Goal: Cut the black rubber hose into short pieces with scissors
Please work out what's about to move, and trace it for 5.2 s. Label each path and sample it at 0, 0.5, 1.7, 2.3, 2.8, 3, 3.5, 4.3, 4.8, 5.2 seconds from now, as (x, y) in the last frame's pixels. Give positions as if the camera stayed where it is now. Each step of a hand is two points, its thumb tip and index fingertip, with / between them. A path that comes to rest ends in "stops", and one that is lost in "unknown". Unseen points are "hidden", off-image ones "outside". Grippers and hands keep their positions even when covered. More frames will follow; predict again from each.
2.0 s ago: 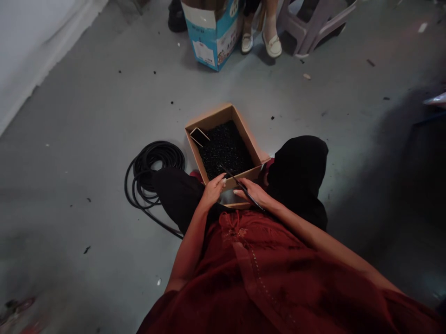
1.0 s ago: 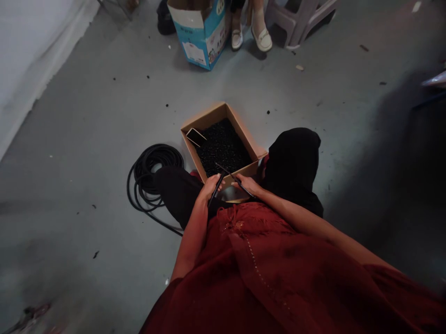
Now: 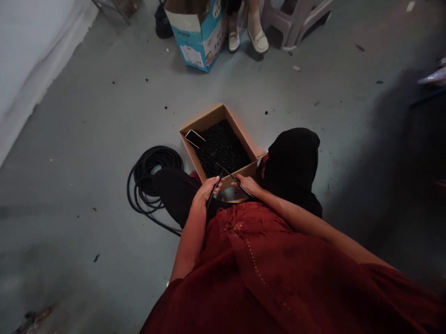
black scissors: (233, 177) (239, 170) (240, 169) (231, 177) (231, 177) (232, 178) (232, 177) (232, 177) (233, 176) (239, 173)
black rubber hose: (217, 184) (218, 183) (219, 173) (215, 175) (217, 175) (217, 176) (220, 176) (221, 179) (220, 182) (223, 183)
left hand: (221, 176)/(224, 180) (223, 179)/(225, 179) (220, 175)/(221, 175) (217, 173)/(217, 174) (220, 175)/(219, 175) (220, 174)/(219, 174) (223, 176)/(223, 175) (224, 176)/(224, 176) (224, 176)/(225, 178) (227, 182)/(229, 179)
right hand: (233, 184)/(235, 182) (235, 175)/(237, 177) (234, 173)/(236, 174) (229, 186)/(229, 180) (228, 186)/(230, 179) (228, 187)/(230, 180) (229, 186)/(231, 181) (231, 184)/(234, 183) (231, 183)/(234, 182) (234, 176)/(236, 178)

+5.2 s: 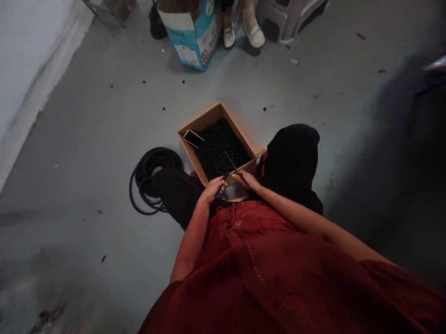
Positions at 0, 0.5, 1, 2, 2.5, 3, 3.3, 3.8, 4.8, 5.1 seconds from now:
black rubber hose: (222, 183) (232, 185) (216, 177) (217, 181) stops
left hand: (225, 182)/(228, 178) (233, 191)/(234, 186) (218, 176)/(219, 175) (220, 176)/(223, 177) stops

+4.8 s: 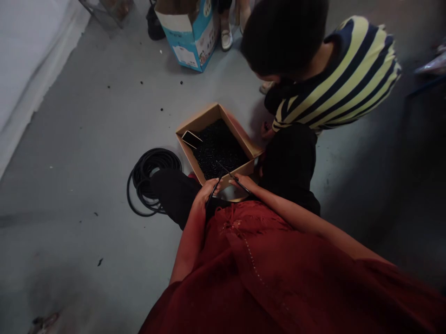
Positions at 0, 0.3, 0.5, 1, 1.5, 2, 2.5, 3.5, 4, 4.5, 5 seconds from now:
black rubber hose: (215, 186) (215, 184) (204, 174) (190, 165) (207, 168) (209, 170) (211, 170) (216, 175) (218, 177) stops
left hand: (220, 178)/(223, 181) (220, 178)/(222, 178) (208, 172)/(209, 168) (189, 170)/(192, 164) (207, 172)/(208, 167) (210, 173)/(210, 170) (212, 174)/(212, 170) (216, 177)/(218, 173) (218, 178)/(220, 174) stops

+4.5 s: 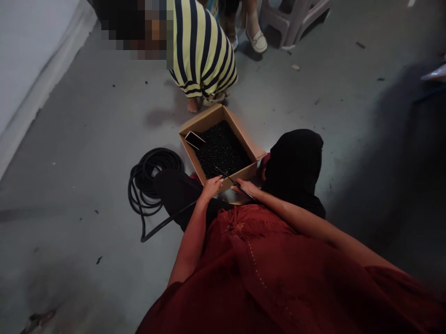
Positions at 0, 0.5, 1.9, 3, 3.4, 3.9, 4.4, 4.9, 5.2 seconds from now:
black scissors: (232, 181) (232, 181) (232, 181) (232, 182) (232, 180) (237, 173) (238, 172) (241, 170) (243, 168)
black rubber hose: (222, 178) (223, 179) (223, 180) (223, 180) (223, 180) (230, 183) (231, 185) (231, 184) (227, 181)
left hand: (222, 180)/(223, 176) (223, 179)/(225, 178) (225, 183)/(223, 179) (224, 183)/(223, 182) (224, 183)/(222, 181) (233, 187)/(233, 184) (235, 189)/(235, 188) (233, 191)/(234, 183) (227, 185)/(228, 179)
right hand: (232, 188)/(235, 187) (232, 187)/(236, 187) (232, 187)/(236, 187) (231, 188)/(236, 187) (232, 186)/(236, 185) (236, 184)/(235, 179) (235, 184)/(235, 179) (235, 181)/(237, 176) (236, 174)/(237, 174)

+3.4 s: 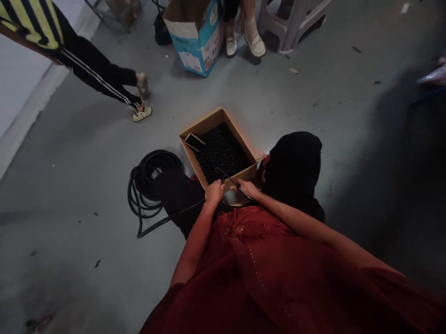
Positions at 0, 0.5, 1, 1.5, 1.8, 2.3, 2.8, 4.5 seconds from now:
black scissors: (232, 182) (237, 175) (237, 174) (240, 172) (242, 171) (233, 176) (232, 182) (232, 181)
black rubber hose: (223, 182) (230, 185) (231, 187) (231, 186) (227, 183) (215, 174) (218, 176) (222, 180)
left hand: (224, 186)/(222, 183) (232, 189)/(233, 186) (235, 191)/(234, 190) (233, 193)/(234, 185) (227, 187)/(228, 181) (215, 178)/(215, 173) (218, 179)/(219, 174) (222, 181)/(225, 181)
right hand: (232, 188)/(236, 187) (236, 186)/(234, 181) (234, 186)/(235, 181) (235, 183)/(236, 178) (236, 176)/(237, 177) (230, 186)/(231, 184) (229, 189)/(227, 183) (231, 187)/(234, 187)

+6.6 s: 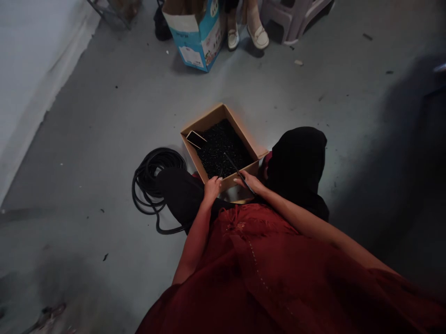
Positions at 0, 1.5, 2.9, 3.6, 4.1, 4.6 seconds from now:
black scissors: (238, 172) (233, 181) stops
right hand: (236, 181)/(237, 175) (233, 188)/(237, 187) (234, 188)/(238, 186) stops

